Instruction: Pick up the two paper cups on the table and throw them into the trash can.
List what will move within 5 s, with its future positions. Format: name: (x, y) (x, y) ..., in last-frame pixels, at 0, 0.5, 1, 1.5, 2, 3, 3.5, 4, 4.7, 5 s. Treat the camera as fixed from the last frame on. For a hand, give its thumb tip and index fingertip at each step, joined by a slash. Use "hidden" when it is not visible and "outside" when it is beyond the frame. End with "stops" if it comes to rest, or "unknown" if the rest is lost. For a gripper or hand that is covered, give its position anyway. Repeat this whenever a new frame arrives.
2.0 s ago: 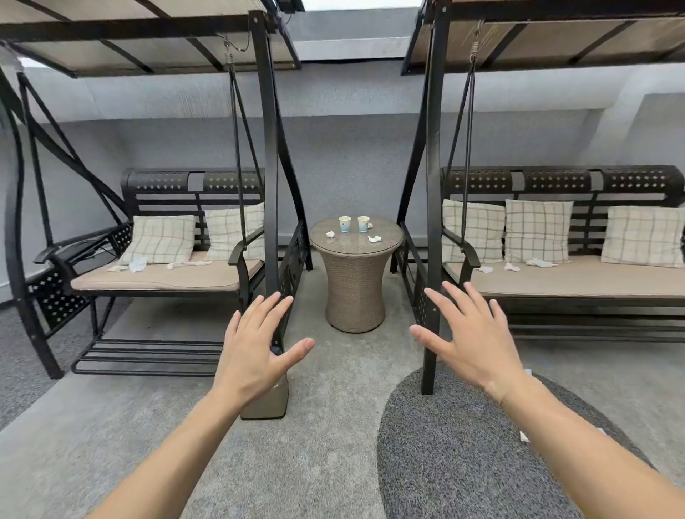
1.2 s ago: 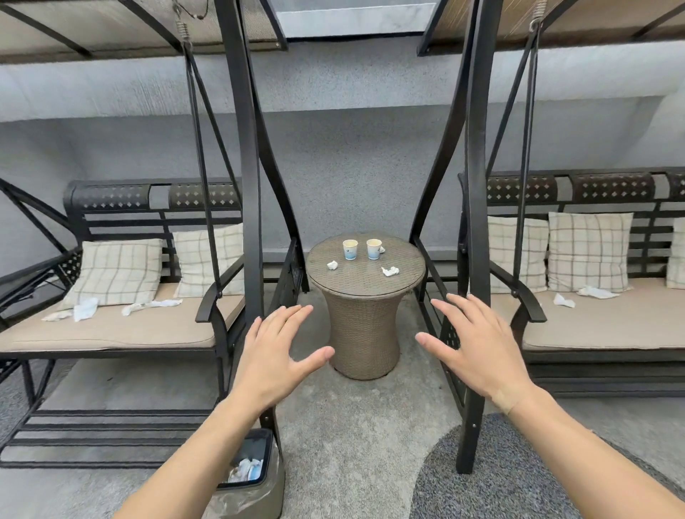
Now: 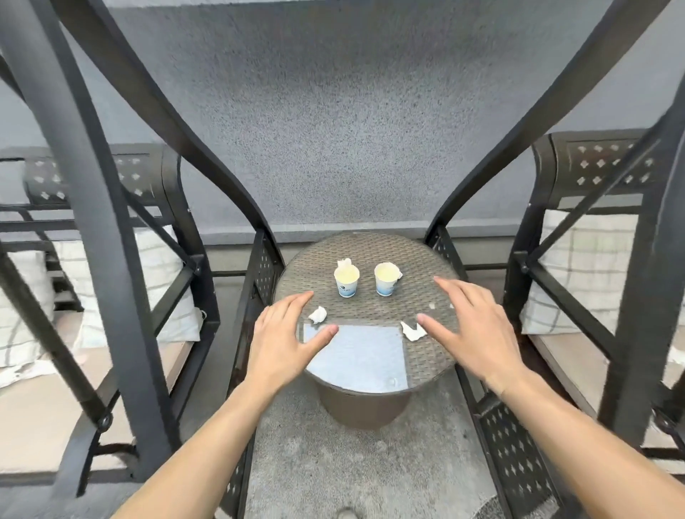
blue and white paper cup: (347, 280) (347, 280) (347, 279) (349, 277) (312, 274) outside outside outside outside outside
blue and white paper cup: (386, 278) (386, 278) (384, 277) (382, 280) (354, 263) outside outside outside outside outside
left hand: (334, 325)/(313, 291) (346, 291)/(327, 272) (356, 291)/(338, 268) (357, 285)/(340, 269) (326, 286)/(301, 268) outside outside outside outside outside
right hand: (419, 313)/(438, 274) (392, 286)/(407, 263) (374, 284)/(388, 259) (373, 286)/(382, 261) (348, 274)/(349, 241) outside outside outside outside outside

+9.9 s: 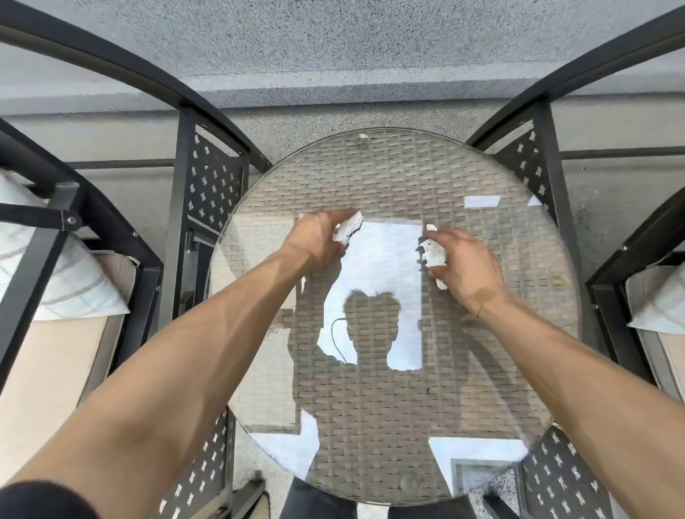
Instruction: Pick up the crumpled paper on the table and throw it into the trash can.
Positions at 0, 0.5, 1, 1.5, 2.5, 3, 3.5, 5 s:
small crumpled white paper: (340, 233) (340, 245) (288, 195) (117, 170) hidden hidden outside hidden
crumpled white paper: (439, 277) (436, 286) (443, 233) (536, 217) hidden hidden outside hidden
crumpled white paper: (349, 225) (345, 244) (289, 187) outside hidden hidden outside hidden
crumpled white paper: (432, 250) (430, 270) (435, 199) (510, 83) hidden hidden outside hidden
left hand: (339, 246)/(350, 208) (344, 249)/(335, 236) (289, 203)/(284, 173) (25, 223)/outside unknown
right hand: (435, 270)/(428, 232) (433, 274)/(426, 265) (431, 209)/(432, 192) (481, 173)/(531, 49) unknown

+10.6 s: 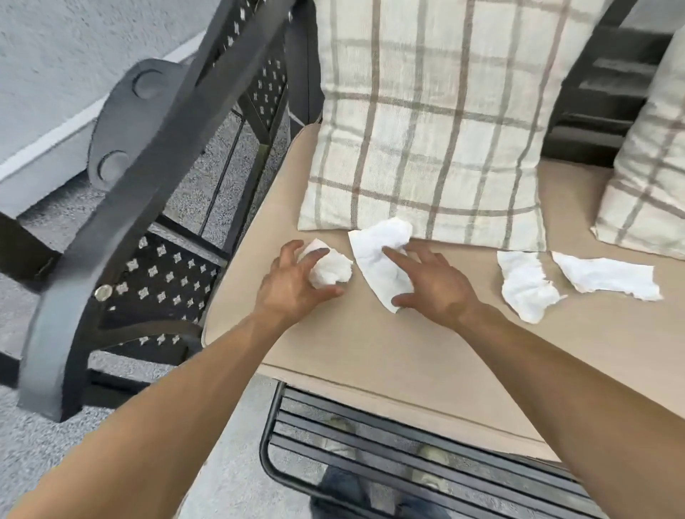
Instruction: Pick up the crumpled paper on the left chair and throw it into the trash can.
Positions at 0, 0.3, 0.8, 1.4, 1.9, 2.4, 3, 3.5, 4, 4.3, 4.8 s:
small crumpled white tissue: (329, 265) (337, 262) (373, 271) (547, 275) (574, 286) (548, 304) outside hidden hidden hidden hidden
crumpled white tissue: (380, 260) (382, 263) (418, 275) (651, 272) (611, 279) (646, 316) outside hidden hidden hidden hidden
crumpled white tissue: (527, 286) (527, 286) (527, 286) (565, 295) (564, 302) (529, 313) outside outside hidden hidden hidden
long crumpled white tissue: (608, 275) (608, 275) (608, 275) (608, 275) (646, 265) outside hidden hidden hidden hidden hidden
left hand: (341, 289)/(326, 253) (335, 278)/(332, 263) (367, 276)/(366, 271) (581, 309)/(528, 273) (565, 294)/(556, 265) (537, 304)/(535, 289) outside unknown
right hand: (393, 299)/(386, 245) (389, 295)/(381, 251) (434, 294)/(435, 288) (653, 272)/(646, 263) (610, 284)/(618, 274) (677, 318)/(661, 311) outside unknown

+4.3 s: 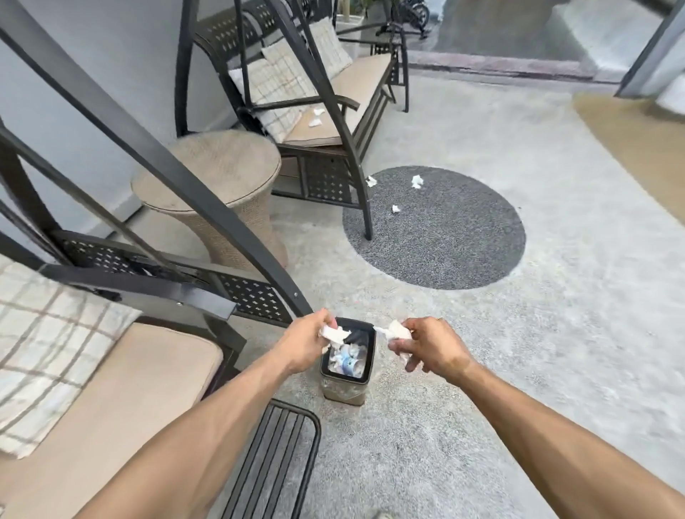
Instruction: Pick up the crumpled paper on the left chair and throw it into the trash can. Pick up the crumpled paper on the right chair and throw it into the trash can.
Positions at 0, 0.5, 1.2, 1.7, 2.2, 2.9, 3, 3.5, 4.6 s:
small crumpled white tissue: (334, 334) (338, 286) (338, 326) (342, 346) hidden hidden hidden hidden hidden
crumpled white tissue: (398, 335) (382, 290) (365, 328) (357, 349) hidden hidden hidden hidden hidden
crumpled white tissue: (336, 338) (339, 293) (339, 331) (342, 352) hidden hidden hidden hidden hidden
long crumpled white tissue: (394, 330) (379, 290) (364, 328) (356, 349) hidden hidden hidden hidden hidden
left hand: (328, 335)/(334, 332) (339, 292)/(337, 285) (338, 330)/(334, 325) (341, 351)/(335, 345) (350, 314)/(344, 305) (400, 196)/(393, 172) (410, 183)/(403, 157) (490, 139)/(475, 119) (468, 56)/(456, 49)
right hand: (387, 347)/(394, 341) (379, 289)/(385, 301) (368, 329)/(371, 326) (360, 351)/(365, 347) (370, 311)/(374, 303) (459, 193)/(472, 174) (472, 186)/(487, 166) (549, 153)/(557, 137) (504, 59)/(508, 51)

